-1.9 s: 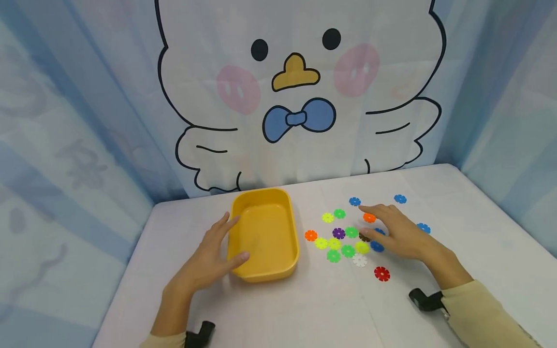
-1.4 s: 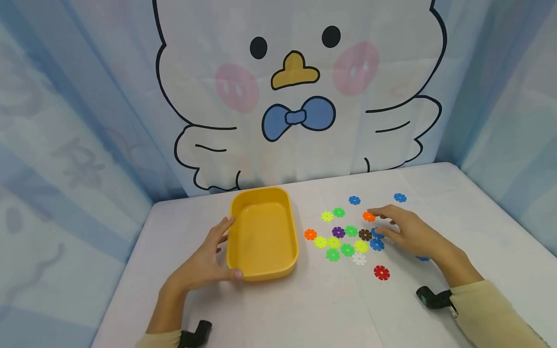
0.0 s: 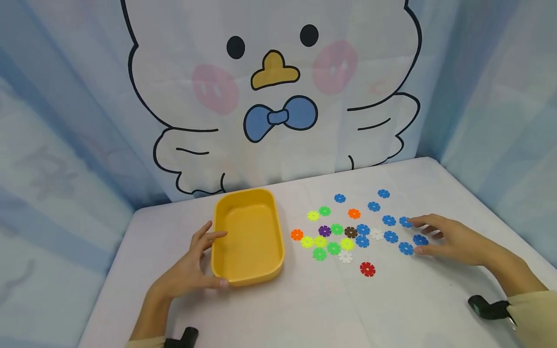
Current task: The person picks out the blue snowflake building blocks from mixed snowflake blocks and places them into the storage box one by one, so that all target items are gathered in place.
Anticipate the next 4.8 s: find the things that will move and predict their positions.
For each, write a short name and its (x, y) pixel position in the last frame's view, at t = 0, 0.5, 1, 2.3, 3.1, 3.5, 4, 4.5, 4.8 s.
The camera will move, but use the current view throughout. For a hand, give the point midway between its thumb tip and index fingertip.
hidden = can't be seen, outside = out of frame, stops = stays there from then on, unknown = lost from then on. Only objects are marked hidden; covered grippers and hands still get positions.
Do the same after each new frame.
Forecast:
blue snowflake block: (420, 240) (420, 240) (421, 242) (422, 240) (418, 238) (404, 229) (377, 220) (343, 215) (330, 205)
right hand: (410, 236) (411, 238) (416, 242) (417, 242) (413, 241) (399, 231) (373, 223) (340, 219) (327, 210)

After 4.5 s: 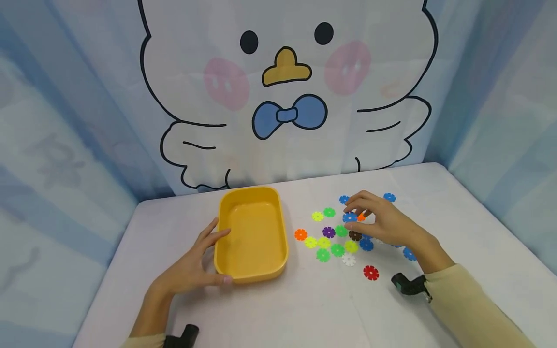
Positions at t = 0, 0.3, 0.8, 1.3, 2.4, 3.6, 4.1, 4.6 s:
blue snowflake block: (350, 217) (337, 207) (312, 199) (288, 200) (254, 196) (231, 196) (234, 206) (238, 210)
right hand: (346, 221) (333, 211) (309, 202) (286, 202) (251, 199) (228, 199) (232, 208) (236, 212)

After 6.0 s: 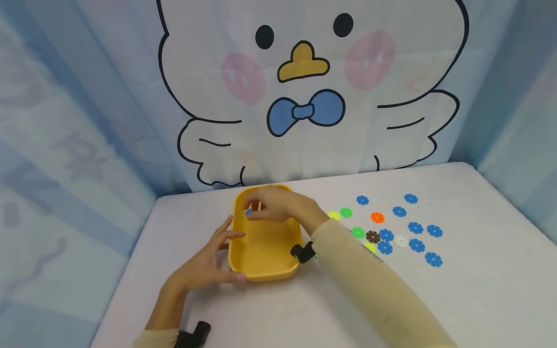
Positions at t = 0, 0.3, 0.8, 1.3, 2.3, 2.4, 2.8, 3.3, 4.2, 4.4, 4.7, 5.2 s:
right hand: (248, 214) (251, 211) (276, 207) (309, 212) (367, 227) (372, 227) (394, 227) (417, 235) (434, 255) (433, 256) (433, 257) (428, 255)

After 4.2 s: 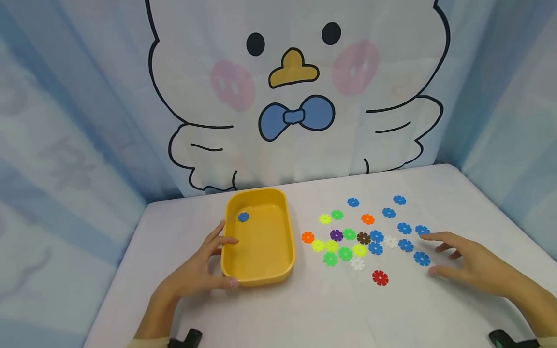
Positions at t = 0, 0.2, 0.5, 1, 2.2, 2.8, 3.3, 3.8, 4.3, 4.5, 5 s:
blue snowflake block: (422, 259) (422, 259) (422, 259) (421, 258) (411, 248) (393, 227) (367, 218) (339, 216) (321, 209) (312, 207) (292, 204)
right hand: (421, 255) (420, 256) (420, 257) (415, 255) (407, 248) (392, 230) (366, 220) (340, 217) (322, 211) (313, 209) (293, 207)

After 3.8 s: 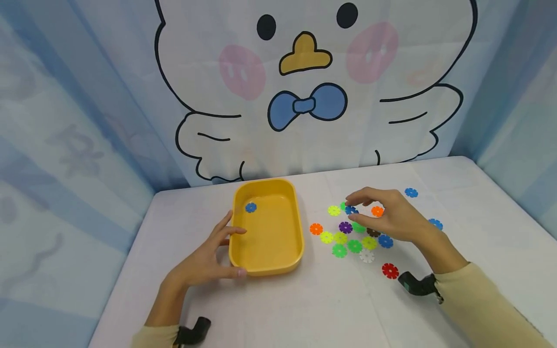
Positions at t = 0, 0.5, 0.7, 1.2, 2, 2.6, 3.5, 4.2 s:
blue snowflake block: (351, 210) (333, 203) (323, 201) (304, 198) (272, 191) (257, 191) (248, 207) (250, 208)
right hand: (350, 211) (332, 205) (323, 202) (303, 200) (271, 191) (255, 190) (245, 207) (245, 215)

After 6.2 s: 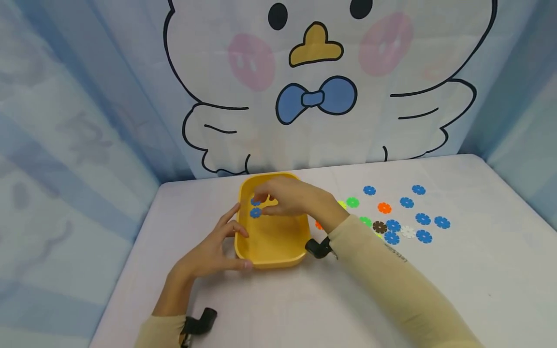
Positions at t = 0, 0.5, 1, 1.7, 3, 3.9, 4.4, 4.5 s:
right hand: (262, 211) (279, 205) (309, 193) (354, 198) (410, 222) (420, 232) stops

